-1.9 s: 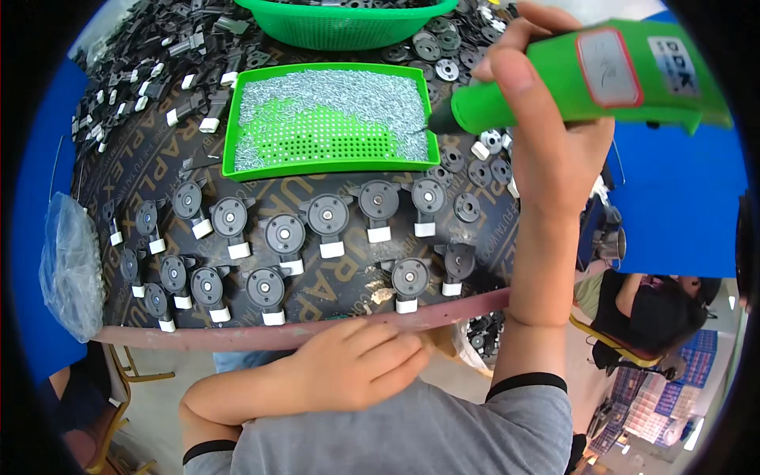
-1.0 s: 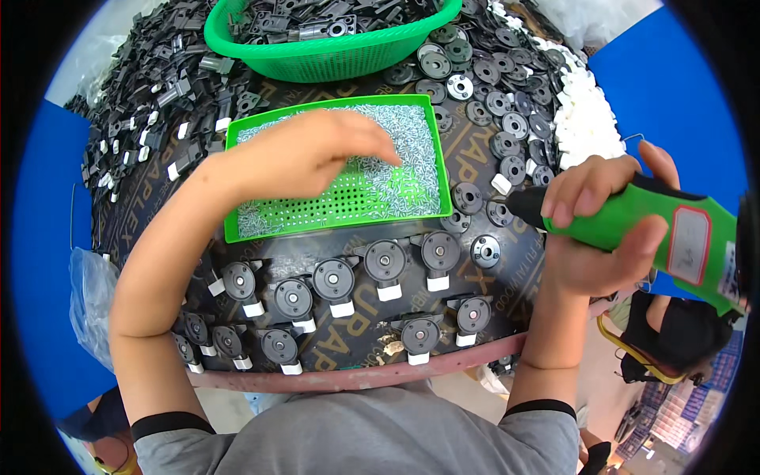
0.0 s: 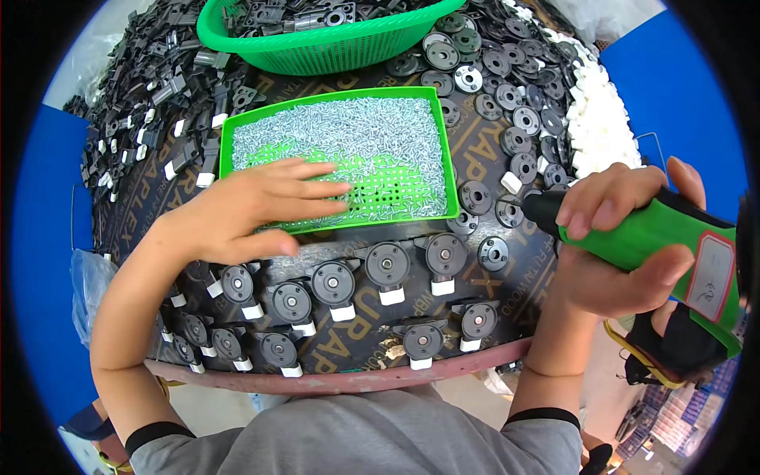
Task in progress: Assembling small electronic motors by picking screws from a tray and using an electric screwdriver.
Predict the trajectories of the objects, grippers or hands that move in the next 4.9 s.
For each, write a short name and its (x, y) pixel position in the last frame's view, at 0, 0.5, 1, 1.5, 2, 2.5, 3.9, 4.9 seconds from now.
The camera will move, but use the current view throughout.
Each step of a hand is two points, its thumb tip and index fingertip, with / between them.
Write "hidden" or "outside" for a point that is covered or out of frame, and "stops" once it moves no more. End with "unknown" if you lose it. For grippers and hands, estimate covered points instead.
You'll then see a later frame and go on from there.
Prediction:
green electric screwdriver: (659, 246) (651, 244) (661, 241) (646, 253) (647, 214) (607, 188) (536, 174) (458, 349)
left hand: (303, 264)/(340, 205) (329, 221)/(331, 213) (394, 242)/(414, 209) (391, 258)/(425, 213) (369, 250)/(399, 212) (365, 245)/(390, 206) (277, 268)/(281, 242) (397, 286)/(377, 245)
right hand: (690, 291)/(669, 145) (689, 288)/(669, 148) (691, 286)/(674, 146) (657, 298)/(645, 145) (680, 255)/(625, 92) (622, 192)/(578, 70) (458, 169)/(455, 83) (488, 424)/(452, 205)

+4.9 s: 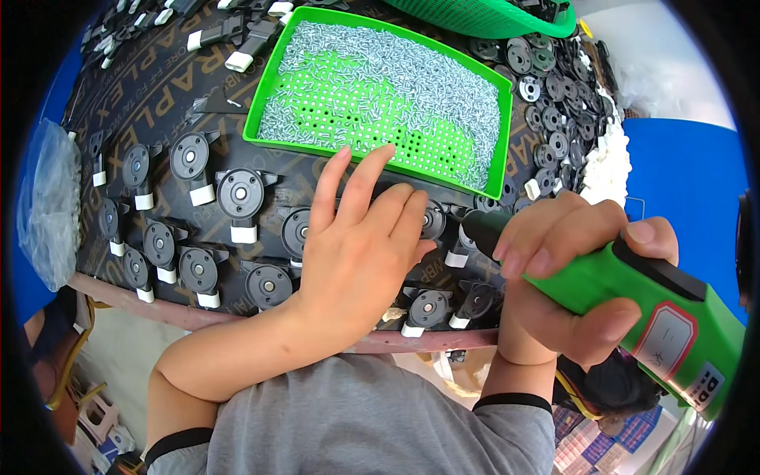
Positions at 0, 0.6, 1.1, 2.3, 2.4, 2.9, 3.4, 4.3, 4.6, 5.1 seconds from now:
green electric screwdriver: (617, 300) (607, 276) (624, 205) (613, 271) (619, 264) (627, 207) (645, 288) (620, 324) (627, 206) (635, 223)
left hand: (420, 246)/(419, 198) (416, 246)/(410, 202) (424, 252)/(408, 196) (415, 247)/(405, 199) (415, 247)/(404, 198) (418, 244)/(408, 191) (418, 242)/(409, 187) (418, 242)/(408, 190) (415, 253)/(404, 184) (340, 269)/(336, 194)
right hand: (624, 360)/(645, 203) (626, 295)/(620, 180) (612, 161)/(616, 124) (604, 267)/(582, 159) (605, 264)/(588, 153) (617, 172)/(612, 121) (685, 321)/(690, 217) (630, 385)/(667, 267) (619, 172)/(620, 129) (645, 206)/(640, 145)

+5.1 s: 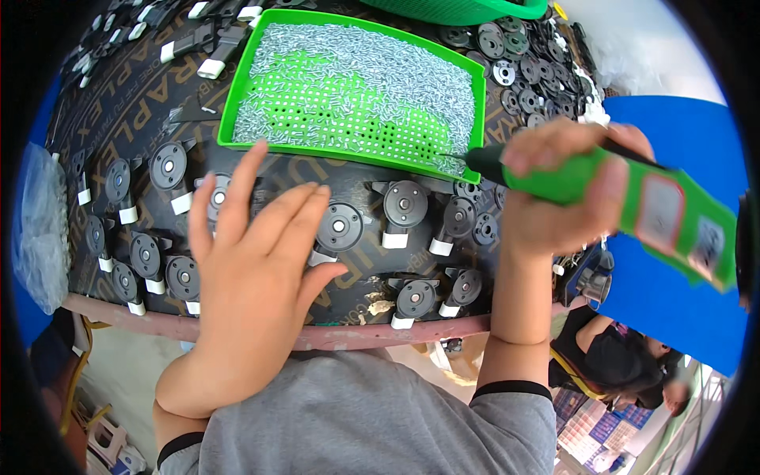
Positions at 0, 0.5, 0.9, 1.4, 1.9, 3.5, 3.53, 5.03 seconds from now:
green electric screwdriver: (620, 197) (555, 354) (552, 329) (568, 348) (573, 370) (556, 368) (548, 357) (588, 331)
black round motor with white tab: (338, 226) (365, 231) (366, 232) (364, 234) (365, 230) (369, 234) (367, 233) (363, 232)
left hand: (324, 266)/(314, 191) (354, 260)/(352, 211) (360, 261)/(359, 209) (369, 265)/(366, 207) (368, 262)/(374, 253) (368, 261)/(365, 212) (366, 263)/(365, 208) (374, 256)/(372, 189)
right hand: (629, 179)/(619, 118) (517, 435)/(589, 296) (523, 407)/(565, 261) (576, 450)/(648, 342) (584, 471)/(651, 375) (542, 464)/(621, 351) (543, 461)/(621, 338) (622, 452)/(691, 331)

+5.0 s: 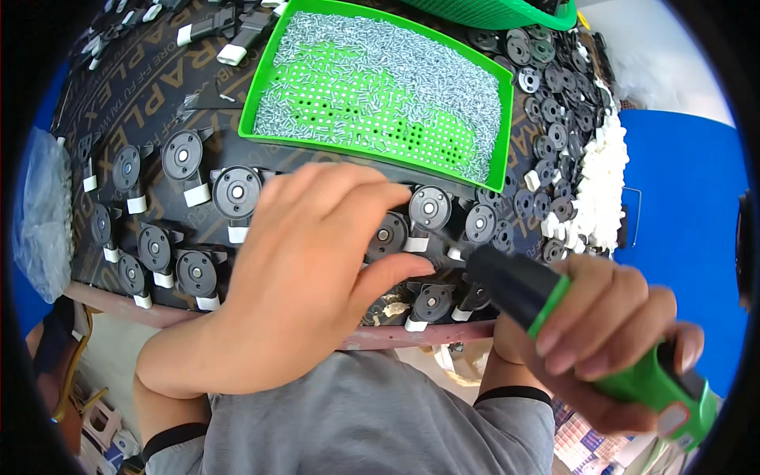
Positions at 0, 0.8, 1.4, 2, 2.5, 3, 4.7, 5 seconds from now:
green electric screwdriver: (603, 347) (589, 386) (567, 357) (629, 211) (619, 204) (547, 369) (622, 205) (634, 245)
left hand: (393, 260)/(396, 191) (388, 270)/(402, 239) (370, 264)/(382, 205) (370, 265)/(377, 197) (368, 261)/(372, 202) (366, 263)/(379, 205) (379, 266)/(382, 196) (382, 266)/(386, 195)
right hand: (625, 459)/(694, 354) outside/(667, 392) (519, 446)/(582, 321) (641, 193)/(629, 124) (620, 185)/(612, 117) (528, 460)/(617, 332) (612, 183)/(613, 108) (666, 274)/(657, 167)

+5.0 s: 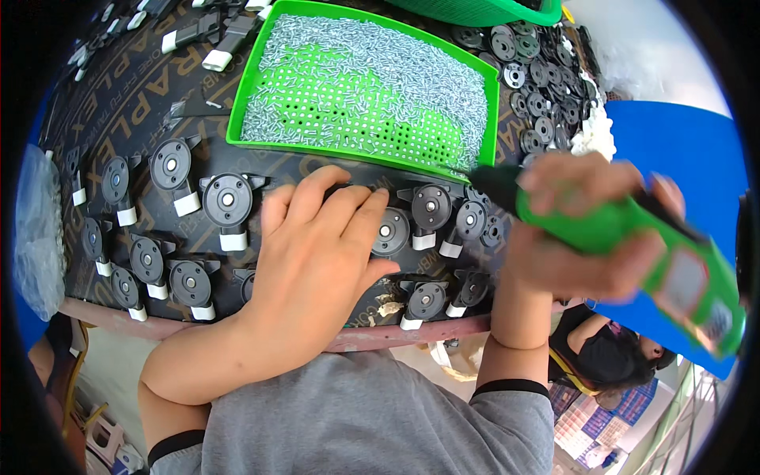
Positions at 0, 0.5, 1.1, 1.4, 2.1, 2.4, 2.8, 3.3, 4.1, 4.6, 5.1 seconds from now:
green electric screwdriver: (627, 240) (551, 367) (566, 356) (569, 367) (567, 373) (560, 357) (551, 359) (616, 188) (637, 281) (631, 282) (655, 301)
black round motor with white tab: (386, 230) (390, 229) (389, 229) (389, 229) (389, 230) (390, 228) (387, 227) (379, 199) (354, 203) stops
left hand: (378, 268)/(380, 197) (375, 262)/(395, 201) (378, 265)/(394, 226) (380, 264)/(378, 253) (382, 261)/(389, 250) (377, 261)/(394, 209) (380, 259)/(386, 205) (372, 234)/(384, 170) (454, 258)/(479, 210) (451, 228)/(472, 199) (445, 235)/(463, 202)
right hand: (659, 267)/(648, 165) (510, 444)/(586, 340) (563, 448)/(628, 338) (570, 453)/(639, 350) (555, 460)/(630, 361) (542, 443)/(605, 333) (492, 433)/(560, 329) (610, 164)/(605, 100) (662, 282)/(661, 211) (632, 269)/(636, 214) (663, 301)/(674, 232)

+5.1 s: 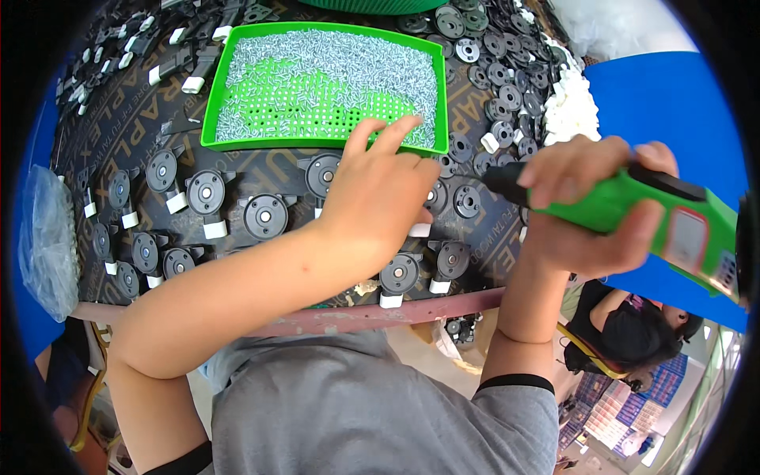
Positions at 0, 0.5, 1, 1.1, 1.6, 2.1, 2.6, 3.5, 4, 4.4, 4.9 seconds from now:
green electric screwdriver: (635, 214) (554, 75) (608, 163) (594, 192) (571, 203) (565, 250) (558, 256) (564, 244) (567, 238) (567, 214) (592, 93)
black round motor with white tab: (430, 195) (408, 189) stops
left hand: (414, 211)/(426, 174) (394, 210)/(405, 168) (394, 206)/(398, 165) (393, 205)/(397, 166) (395, 204)/(399, 167) (393, 203)/(399, 166) (395, 205)/(400, 167) (405, 211)/(401, 205) (395, 209)/(404, 165) (398, 203)/(398, 172) (400, 214)/(401, 170)
right hand: (645, 211)/(631, 127) (509, 41)/(509, 22) (613, 134)/(582, 41) (612, 180)/(580, 66) (566, 194)/(551, 96) (568, 304)/(572, 167) (545, 336)/(549, 187) unknown

